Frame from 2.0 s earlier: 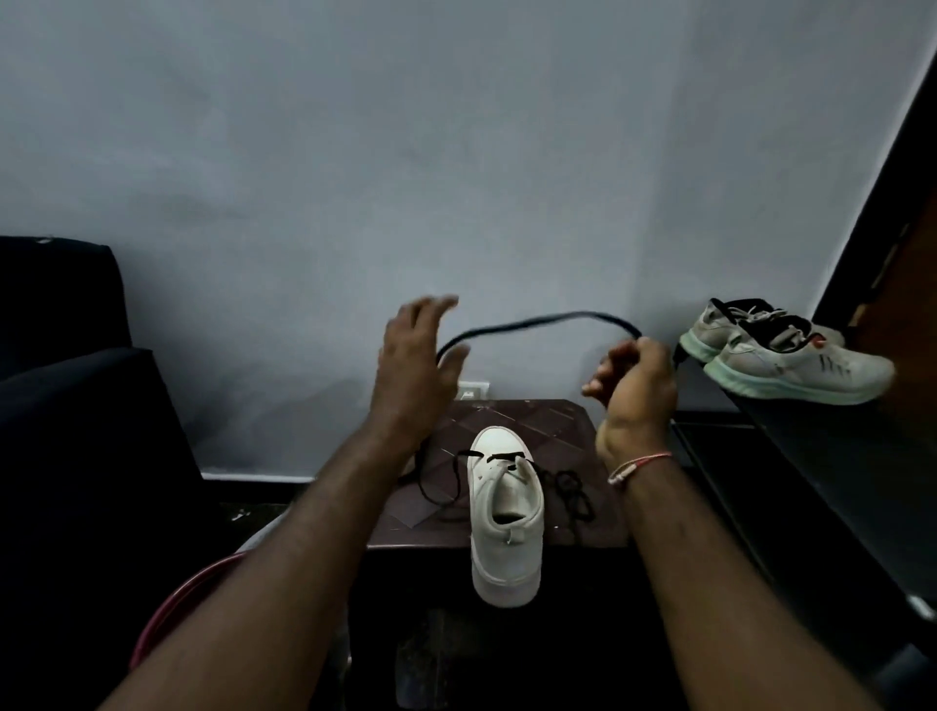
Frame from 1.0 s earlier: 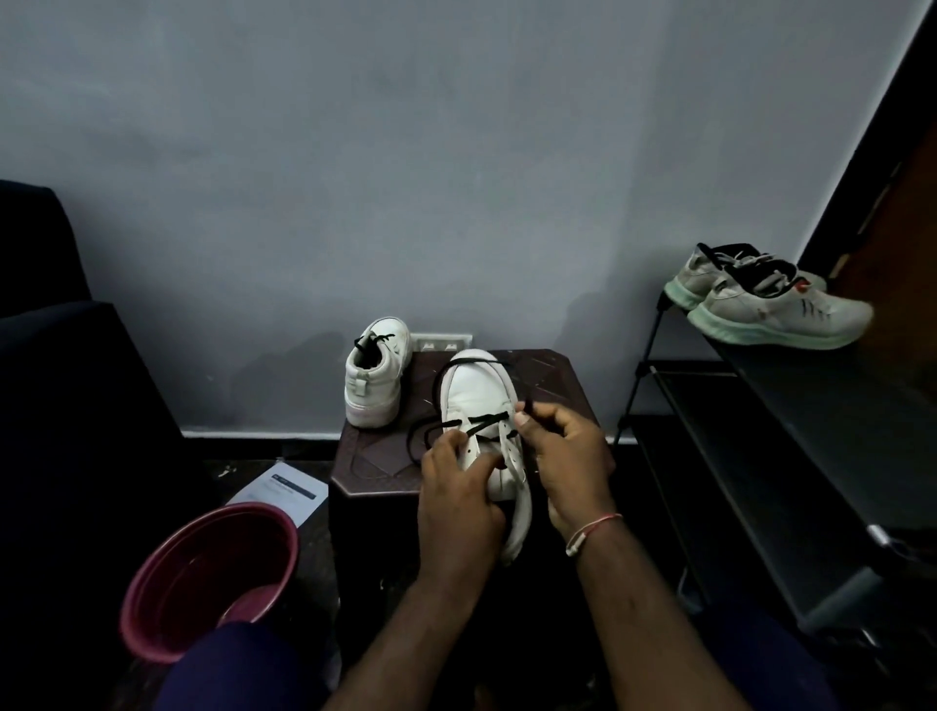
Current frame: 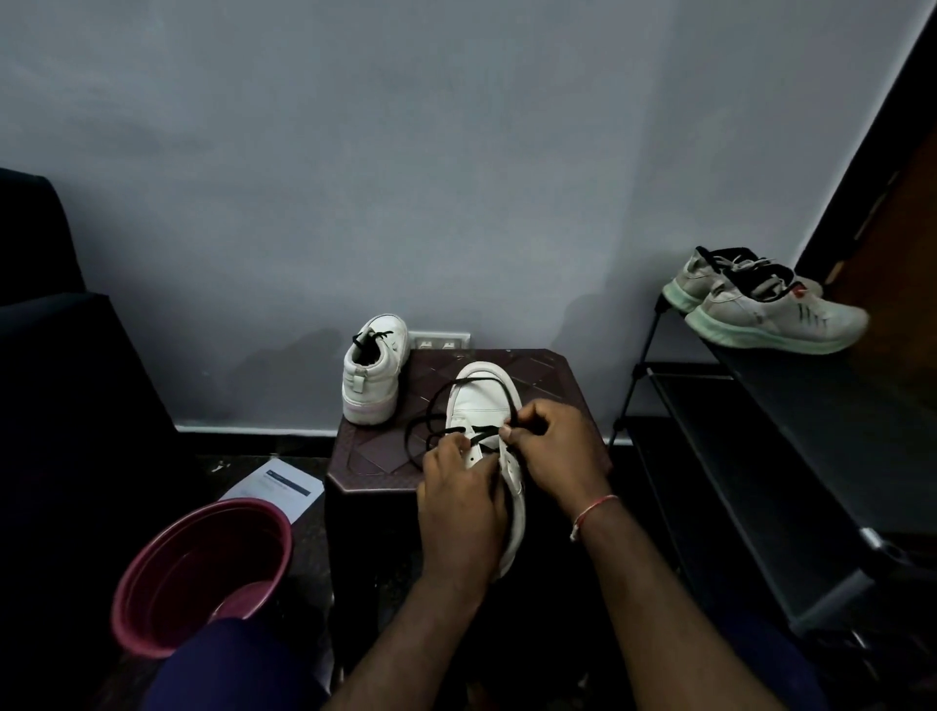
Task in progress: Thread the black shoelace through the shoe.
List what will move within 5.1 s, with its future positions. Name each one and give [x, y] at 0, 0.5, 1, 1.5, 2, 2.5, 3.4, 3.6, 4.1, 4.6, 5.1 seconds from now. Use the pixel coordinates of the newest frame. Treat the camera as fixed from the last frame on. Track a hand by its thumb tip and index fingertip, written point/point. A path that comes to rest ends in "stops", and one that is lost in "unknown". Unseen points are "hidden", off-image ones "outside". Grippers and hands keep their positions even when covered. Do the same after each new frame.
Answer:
black shoelace: [480, 428] [482, 425] [482, 424] [498, 424] [496, 419] [500, 419] [489, 400] [488, 414] [481, 418] stops
left hand: [498, 471]/[497, 469] [498, 460]/[495, 438] [490, 458]/[496, 432] [476, 421]/[474, 410] [485, 430]/[479, 423] [481, 414]/[480, 408] [479, 383]/[487, 387] [449, 361]/[460, 370] [471, 410]/[444, 429] [436, 338]/[454, 365] [451, 408]/[434, 422]
right hand: [505, 428]/[511, 430] [511, 426]/[507, 436] [503, 431]/[504, 432] [489, 437]/[493, 454] [489, 458]/[494, 434] [504, 437]/[491, 428] [509, 435]/[507, 422] [507, 427]/[510, 418] [503, 436]/[500, 428] [500, 437]/[498, 425] [494, 433]/[499, 428]

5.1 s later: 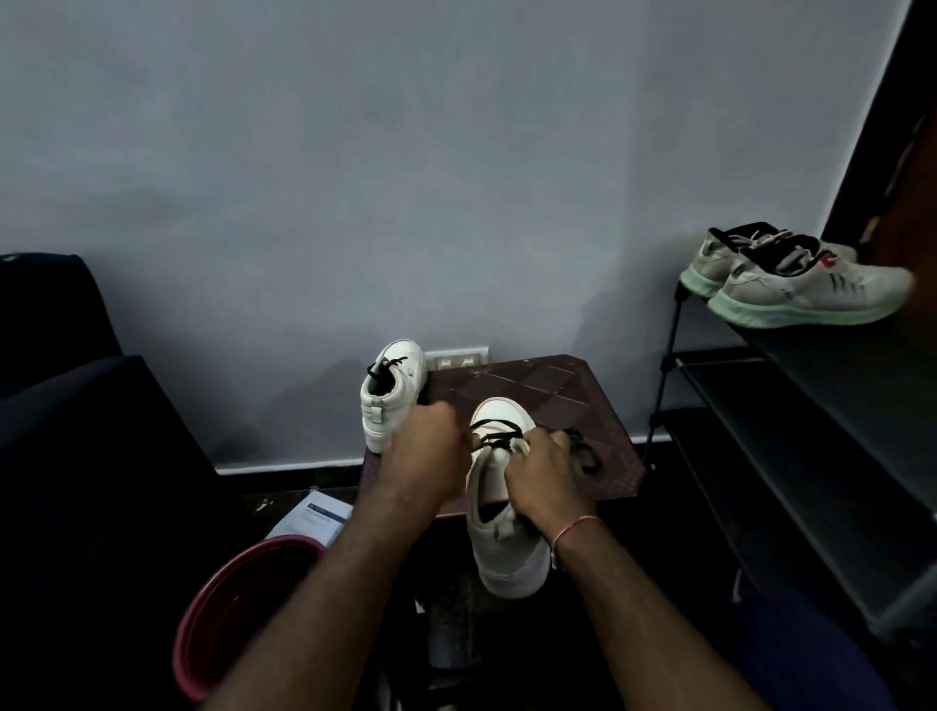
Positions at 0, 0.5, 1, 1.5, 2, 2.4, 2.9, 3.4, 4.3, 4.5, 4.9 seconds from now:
black shoelace: [496, 435] [510, 402] [501, 434] [493, 430] [489, 436] [476, 424] [490, 429] [500, 420] [483, 435] stops
left hand: [467, 430]/[452, 446] [474, 335]/[494, 354] [492, 435]/[467, 464] [472, 389]/[447, 412] [455, 393]/[450, 429] [446, 376]/[450, 367] [464, 385]/[481, 386] [493, 456]/[482, 455] [459, 438]/[464, 460] stops
right hand: [515, 450]/[521, 443] [521, 454]/[525, 448] [519, 452]/[523, 445] [524, 453]/[520, 444] [520, 446]/[522, 443] [502, 405]/[499, 377] [515, 365]/[510, 369] [523, 355]/[523, 363] [496, 439]/[485, 435] [486, 437]/[487, 448] [485, 438]/[485, 452]

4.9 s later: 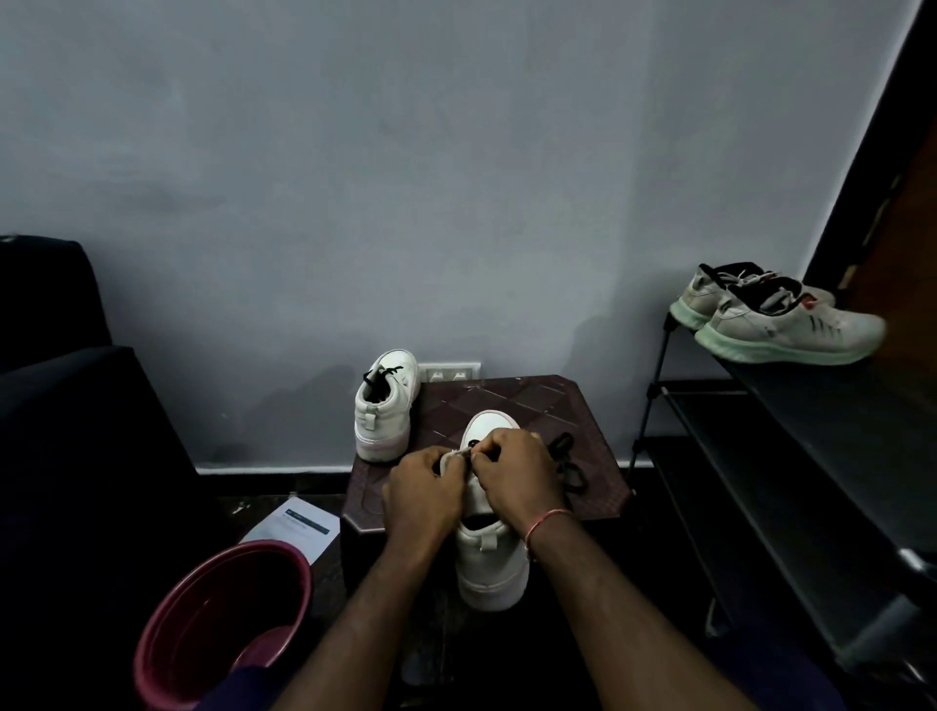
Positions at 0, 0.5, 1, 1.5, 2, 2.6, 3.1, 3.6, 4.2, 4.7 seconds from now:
black shoelace: [474, 447] [475, 447] [479, 451] [479, 451] [447, 435] [466, 447] [469, 454] [466, 439] [480, 448] [482, 447]
left hand: [456, 452]/[461, 470] [466, 445]/[476, 466] [439, 431]/[448, 440] [459, 479]/[449, 474] [407, 372]/[425, 376] [436, 390]/[446, 418] [448, 418]/[436, 442] [441, 401]/[431, 418] [464, 451]/[457, 454] [472, 452]/[454, 478]
right hand: [477, 451]/[477, 466] [477, 457]/[472, 466] [468, 463]/[475, 455] [484, 466]/[481, 428] [482, 467]/[491, 423] [482, 467]/[495, 437] [481, 468]/[497, 436] [480, 459]/[498, 441] [493, 441]/[495, 436] [501, 457]/[503, 462]

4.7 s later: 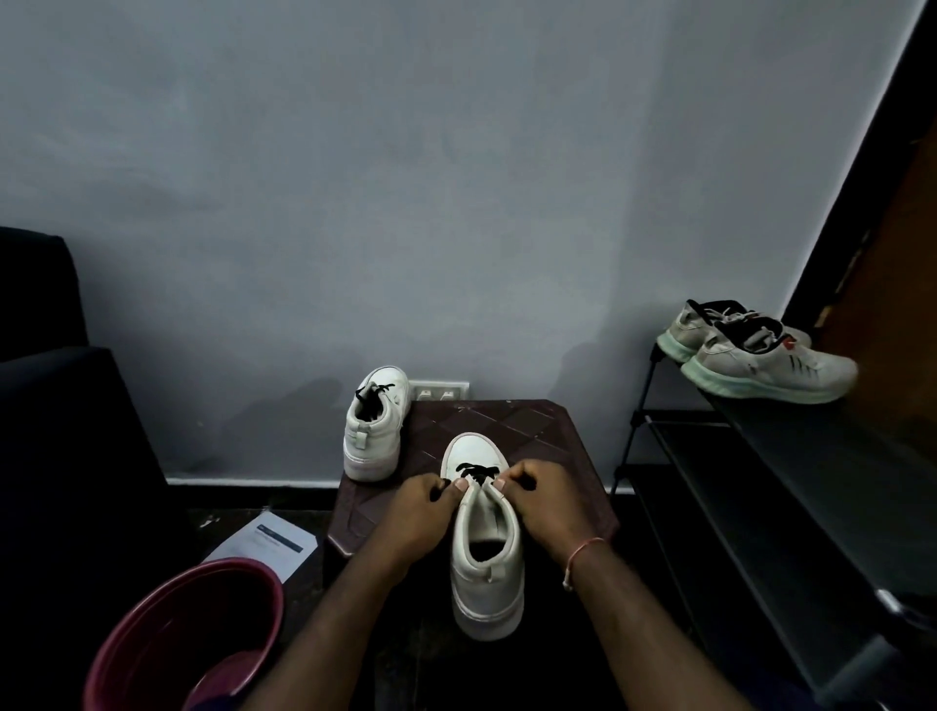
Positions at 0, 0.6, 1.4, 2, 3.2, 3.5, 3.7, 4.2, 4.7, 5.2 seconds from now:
black shoelace: [476, 472] [476, 470] [471, 467] [478, 472] [470, 445] [464, 455] [480, 444] [526, 464] [519, 479] [536, 462]
left hand: [465, 476]/[446, 503] [462, 472]/[455, 498] [470, 468]/[464, 465] [470, 467]/[447, 498] [473, 413]/[463, 393] [444, 420]/[438, 421] [465, 423]/[460, 424] [508, 467]/[508, 464] [509, 481]/[515, 467] [486, 455]/[492, 461]
right hand: [494, 483]/[496, 488] [494, 470]/[505, 485] [490, 466]/[497, 475] [489, 479]/[487, 477] [497, 397]/[483, 388] [458, 459]/[479, 423] [459, 472]/[472, 456] [530, 442]/[547, 467] [520, 487]/[529, 501] [595, 480]/[603, 499]

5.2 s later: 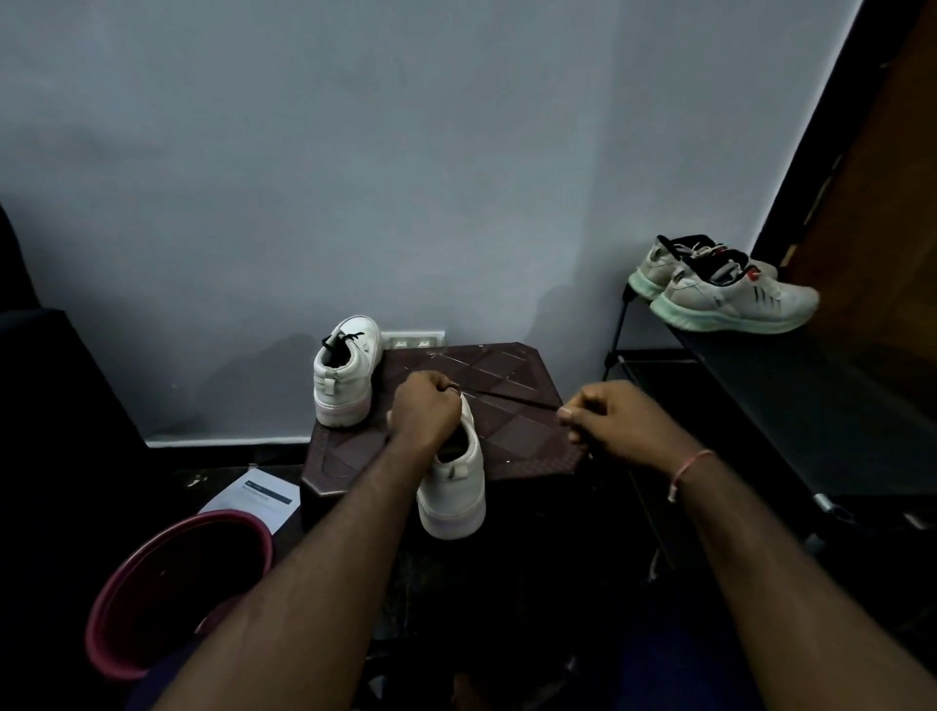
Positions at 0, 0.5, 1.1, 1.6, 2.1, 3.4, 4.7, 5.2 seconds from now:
white sneaker: [451, 457] [447, 457] [447, 457] [447, 457] [447, 457] [435, 444] stops
black shoelace: [501, 397] [521, 355] [527, 384] [418, 341] [409, 394] [406, 424] stops
left hand: [453, 394]/[459, 399] [478, 346]/[487, 339] [520, 407]/[520, 363] [346, 331]/[348, 329] [413, 342]/[428, 361] [425, 459]/[421, 452] [422, 470]/[418, 460] [424, 458]/[424, 451]
right hand: [557, 411]/[564, 427] [573, 381]/[577, 393] [544, 388]/[545, 391] [513, 370]/[520, 380] [419, 366]/[417, 351] [431, 502]/[451, 440] [452, 492]/[465, 454] [449, 498]/[458, 465]

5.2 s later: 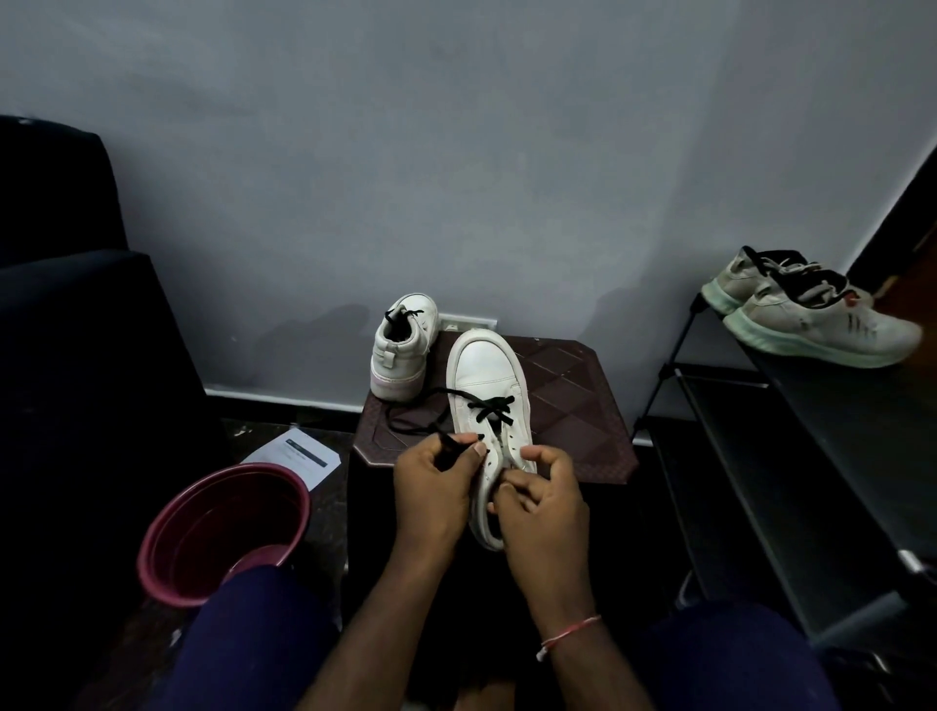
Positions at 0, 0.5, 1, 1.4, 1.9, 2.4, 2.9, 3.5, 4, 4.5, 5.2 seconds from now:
white sneaker: [493, 434] [494, 433] [494, 433] [485, 439] [489, 450] [498, 452] stops
black shoelace: [471, 409] [472, 408] [472, 407] [465, 409] [476, 404] [494, 413] [497, 407] [496, 407] [494, 404] [499, 405] [512, 419]
left hand: [480, 445]/[481, 439] [477, 447]/[484, 437] [485, 443]/[491, 445] [494, 459]/[491, 448] [497, 432]/[486, 428] [500, 436]/[490, 414] [500, 437]/[495, 418] [492, 437]/[493, 416] [496, 436]/[489, 421] [497, 433]/[488, 423] [501, 435]/[517, 404]
right hand: [502, 490]/[516, 458] [489, 473]/[483, 455] [490, 466]/[491, 427] [497, 463]/[486, 448] [510, 434]/[504, 437] [554, 373]/[549, 378] [532, 430]/[529, 430] [528, 416]/[536, 418] [510, 373]/[513, 387] [510, 377]/[520, 404] [510, 388]/[538, 442]

